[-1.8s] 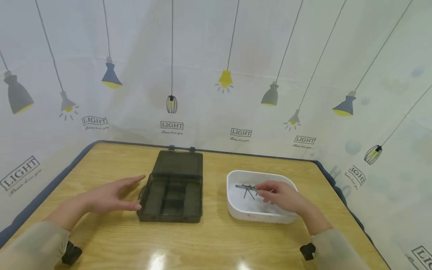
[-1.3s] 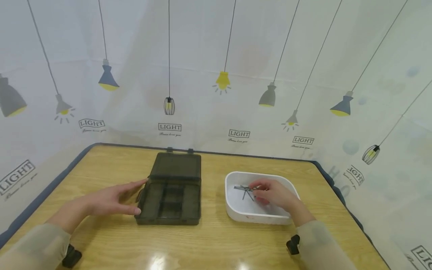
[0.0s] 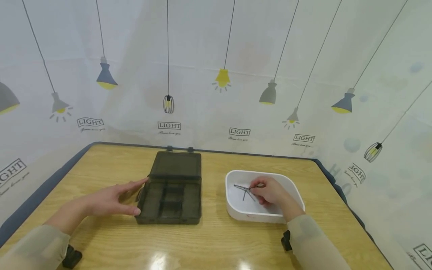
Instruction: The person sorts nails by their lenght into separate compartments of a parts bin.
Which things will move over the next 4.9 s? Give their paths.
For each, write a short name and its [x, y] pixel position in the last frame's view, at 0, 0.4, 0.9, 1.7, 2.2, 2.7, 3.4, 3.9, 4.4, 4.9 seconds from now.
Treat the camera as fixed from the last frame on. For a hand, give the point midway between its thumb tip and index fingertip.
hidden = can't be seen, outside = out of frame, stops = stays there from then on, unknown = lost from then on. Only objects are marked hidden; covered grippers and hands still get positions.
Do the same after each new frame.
thin metal nail: hidden [254, 191] [254, 180] [223, 179] [202, 180] [195, 188] [183, 212] stops
right hand: [249, 187] [248, 183] [250, 177] [223, 175] [204, 176] [196, 183] [202, 180] [236, 178] [255, 184] [254, 192]

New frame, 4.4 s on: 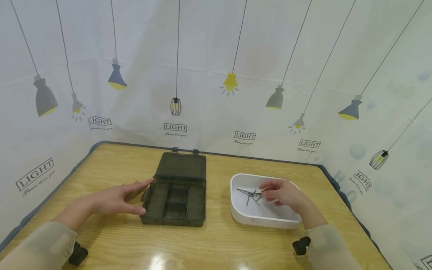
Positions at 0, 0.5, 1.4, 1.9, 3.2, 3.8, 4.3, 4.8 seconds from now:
thin metal nail: hidden hidden [262, 197] [262, 197] [250, 182] [226, 178] [208, 181] [202, 188]
right hand: [259, 188] [258, 196] [259, 198] [259, 198] [248, 179] [226, 176] [210, 177] [204, 182]

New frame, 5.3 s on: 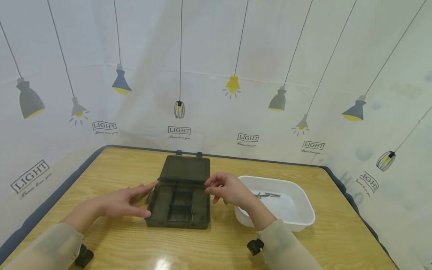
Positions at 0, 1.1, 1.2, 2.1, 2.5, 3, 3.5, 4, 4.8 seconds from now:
thin metal nail: hidden hidden hidden hidden [265, 198] [265, 199] [264, 199] [262, 194] [241, 183]
right hand: [208, 185] [260, 188] [262, 190] [262, 197] [263, 199] [262, 199] [262, 198] [259, 192] [240, 182]

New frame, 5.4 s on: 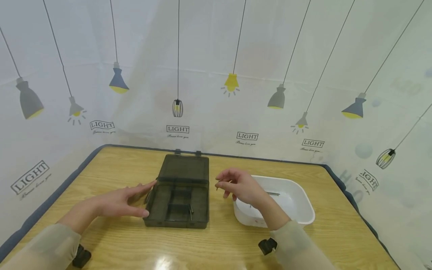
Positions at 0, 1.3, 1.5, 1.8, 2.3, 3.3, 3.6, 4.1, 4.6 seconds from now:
thin metal nail: [217, 186] [195, 208] stops
thin metal nail: hidden hidden hidden hidden hidden [262, 198] [262, 197] [261, 196] [259, 187]
right hand: [217, 181] [212, 180] [227, 178] [249, 178] [258, 193] [257, 197] [258, 197] [257, 195] [253, 185]

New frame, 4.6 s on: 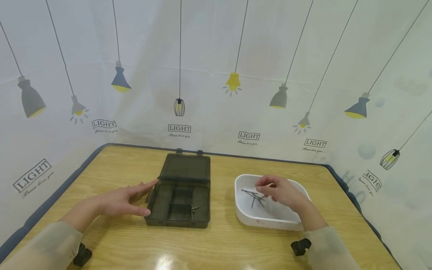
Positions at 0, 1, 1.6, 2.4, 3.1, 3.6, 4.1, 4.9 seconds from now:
thin metal nail: [261, 187] [219, 182] [207, 188] [194, 202] stops
right hand: [255, 185] [220, 180] [208, 182] [208, 184] [261, 182] [274, 189] [278, 189] [269, 195]

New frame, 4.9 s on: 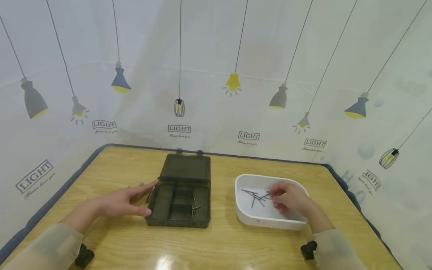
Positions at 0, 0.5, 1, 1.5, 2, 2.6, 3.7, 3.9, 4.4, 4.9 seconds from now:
thin metal nail: [272, 194] [270, 195] [269, 196] [266, 193] [254, 183] [234, 178] [196, 217] stops
right hand: [269, 195] [266, 197] [265, 197] [259, 192] [249, 183] [229, 178] [212, 185] [225, 181] [254, 191] [256, 198]

